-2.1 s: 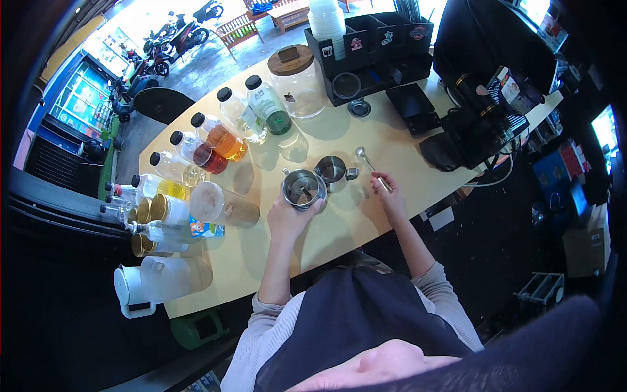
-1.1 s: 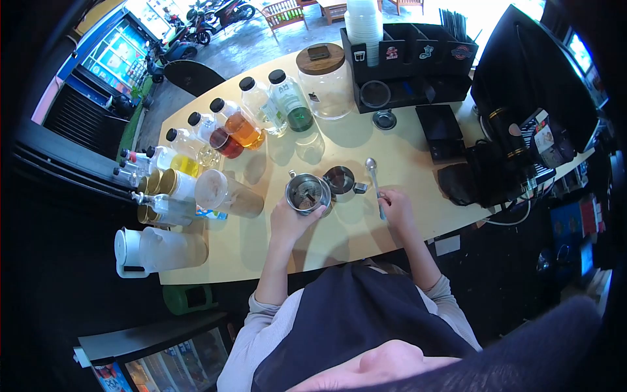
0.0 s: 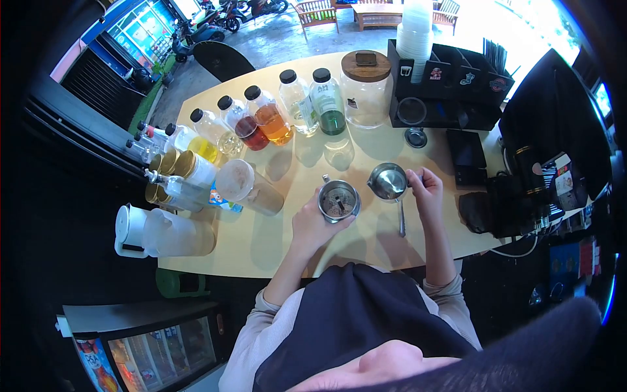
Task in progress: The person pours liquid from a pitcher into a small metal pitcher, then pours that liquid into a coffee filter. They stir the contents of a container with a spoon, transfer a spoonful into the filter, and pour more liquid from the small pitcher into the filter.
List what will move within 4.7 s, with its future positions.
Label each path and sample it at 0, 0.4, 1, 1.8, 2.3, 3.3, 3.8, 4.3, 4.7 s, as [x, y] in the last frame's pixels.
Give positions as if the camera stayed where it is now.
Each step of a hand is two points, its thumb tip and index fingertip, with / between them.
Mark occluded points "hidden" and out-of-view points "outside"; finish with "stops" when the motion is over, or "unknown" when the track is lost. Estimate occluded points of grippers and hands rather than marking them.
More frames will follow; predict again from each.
small steel pitcher: [388, 182] [372, 179] [365, 178] [365, 173] [351, 163] [351, 176] [364, 171] [353, 159] [338, 163]
right hand: [408, 168]/[414, 182] [389, 159]/[401, 174] [378, 165]/[395, 172] [377, 161]/[395, 167] [363, 151]/[381, 157] [363, 172]/[384, 172] [378, 163]/[397, 166] [365, 150]/[384, 154] [348, 158]/[371, 158]

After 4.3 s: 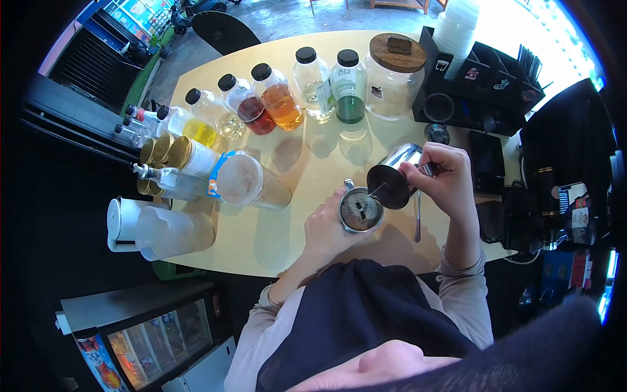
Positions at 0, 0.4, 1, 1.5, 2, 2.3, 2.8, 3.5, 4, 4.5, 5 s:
small steel pitcher: [394, 178] [377, 182] [394, 197] [405, 191] [401, 183] stops
right hand: [404, 164]/[425, 171] [384, 171]/[410, 174] [401, 188]/[423, 191] [415, 178]/[436, 185] [411, 170]/[433, 176] [411, 170]/[432, 177] [413, 171]/[435, 178] [414, 173]/[437, 179] unknown

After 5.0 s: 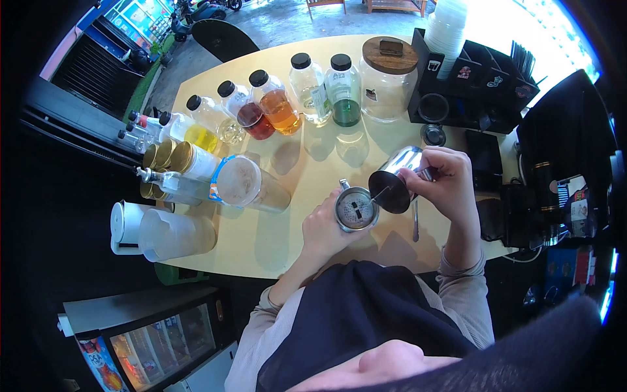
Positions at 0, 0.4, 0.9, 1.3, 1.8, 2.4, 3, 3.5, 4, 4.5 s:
small steel pitcher: [396, 181] [395, 182] [395, 184] [396, 185] [397, 185] [397, 185] [398, 184] [398, 201] stops
left hand: [370, 225]/[345, 190] [369, 225]/[345, 191] [368, 225]/[345, 191] [368, 225]/[344, 191] [368, 224]/[344, 191] [367, 224]/[345, 192] [368, 225]/[344, 193] [340, 229]/[328, 180] [308, 223]/[319, 202] [306, 239]/[317, 224]
right hand: [405, 170]/[427, 176] [402, 170]/[426, 175] [403, 171]/[429, 177] [402, 173]/[426, 177] [403, 173]/[425, 177] [404, 172]/[429, 177] [418, 166]/[420, 180] [416, 193]/[412, 206] [419, 222]/[437, 211] [329, 275]/[335, 271]

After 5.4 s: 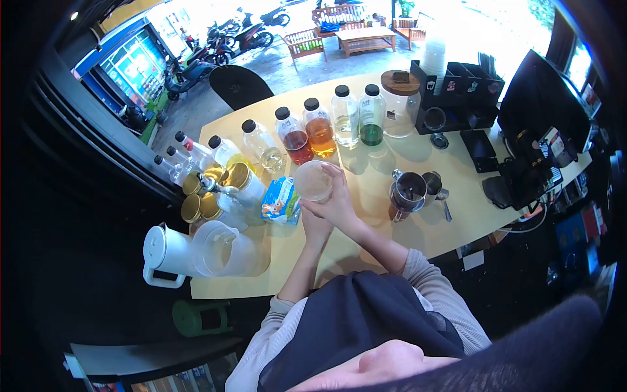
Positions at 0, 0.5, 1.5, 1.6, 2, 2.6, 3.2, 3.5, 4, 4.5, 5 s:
clear plastic container of brown powder: [315, 196] [328, 212] [334, 241] [333, 242] [333, 244] [332, 254] [329, 252] [330, 249] [339, 242] [337, 246] [337, 247]
round translucent plastic lid: [313, 181] [328, 203] [337, 234] [336, 236] [338, 239] [337, 241] [335, 241] [335, 240] [372, 209] [363, 225] [355, 224]
left hand: [340, 201]/[317, 183] [343, 220]/[328, 202] [350, 249]/[338, 230] [350, 251]/[338, 230] [354, 258]/[341, 226] [349, 254]/[339, 221] [348, 261]/[332, 223] [347, 269]/[335, 231] [348, 268]/[336, 236] [344, 272]/[332, 238] [344, 272]/[332, 238]
right hand: [303, 200]/[322, 162] [314, 218]/[336, 194] [322, 253]/[326, 218] [324, 256]/[323, 223] [331, 262]/[315, 232] [331, 266]/[315, 239] [319, 274]/[305, 239] [329, 266]/[319, 230] [347, 231]/[384, 203] [354, 239]/[363, 236] [357, 240]/[357, 236]

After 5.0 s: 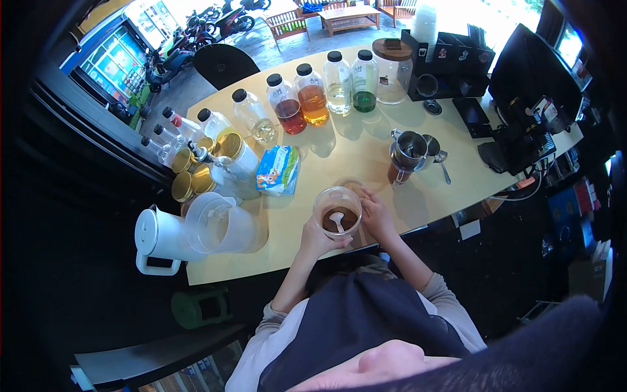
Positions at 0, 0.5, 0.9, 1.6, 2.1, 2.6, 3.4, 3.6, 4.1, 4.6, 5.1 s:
clear plastic container of brown powder: [338, 213] [348, 227] [349, 228] [348, 229] [354, 223] [366, 203] [382, 184] [380, 186] [382, 200] [378, 198] [348, 210]
white plastic spoon: [338, 221] [346, 230] [355, 229] [348, 230] [373, 209] [398, 187] [425, 159] [438, 141] [436, 144] [438, 142] [366, 187]
left hand: [348, 239]/[333, 204] [353, 235]/[335, 199] [356, 236]/[339, 200] [354, 231]/[337, 203] [356, 230]/[334, 198] [372, 220]/[345, 188] [388, 201]/[363, 169] [388, 195]/[365, 167] [383, 194]/[365, 173] [389, 200]/[368, 174] [364, 215]/[345, 186]
right hand: [358, 205]/[358, 200] [361, 231]/[354, 224] [370, 239]/[374, 238] [359, 235]/[357, 229] [400, 202]/[398, 198] [425, 177]/[420, 173] [453, 148]/[446, 149] [463, 136]/[458, 136] [458, 144]/[459, 140] [462, 145]/[463, 140] [377, 197]/[374, 190]

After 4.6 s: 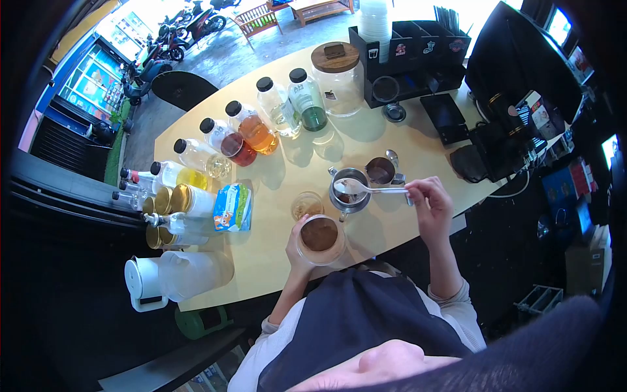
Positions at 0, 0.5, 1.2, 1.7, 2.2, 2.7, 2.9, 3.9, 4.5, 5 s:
clear plastic container of brown powder: [321, 239] [295, 250] [269, 253] [269, 259] [266, 261] [261, 256] [266, 261] [272, 237] stops
round translucent plastic lid: [308, 206] [308, 206] [313, 203] [269, 243] [267, 246] [269, 240] [268, 245] [271, 230] stops
white plastic spoon: [372, 190] [284, 257] [275, 266] hidden hidden hidden hidden hidden hidden hidden
left hand: [334, 240]/[309, 216] [312, 253]/[290, 227] [288, 269]/[262, 245] [289, 270]/[267, 245] [282, 263]/[266, 236] [282, 264]/[262, 233] [283, 265]/[264, 233] [292, 261]/[274, 234] [295, 261]/[270, 231] [297, 256]/[271, 229]
right hand: [405, 190]/[406, 185] [296, 265]/[290, 261] [293, 226]/[291, 201] [248, 280]/[258, 256] [250, 287]/[220, 267] [240, 275]/[229, 248] [244, 281]/[223, 267] [251, 265]/[241, 229] [251, 275]/[239, 239] [257, 273]/[245, 234]

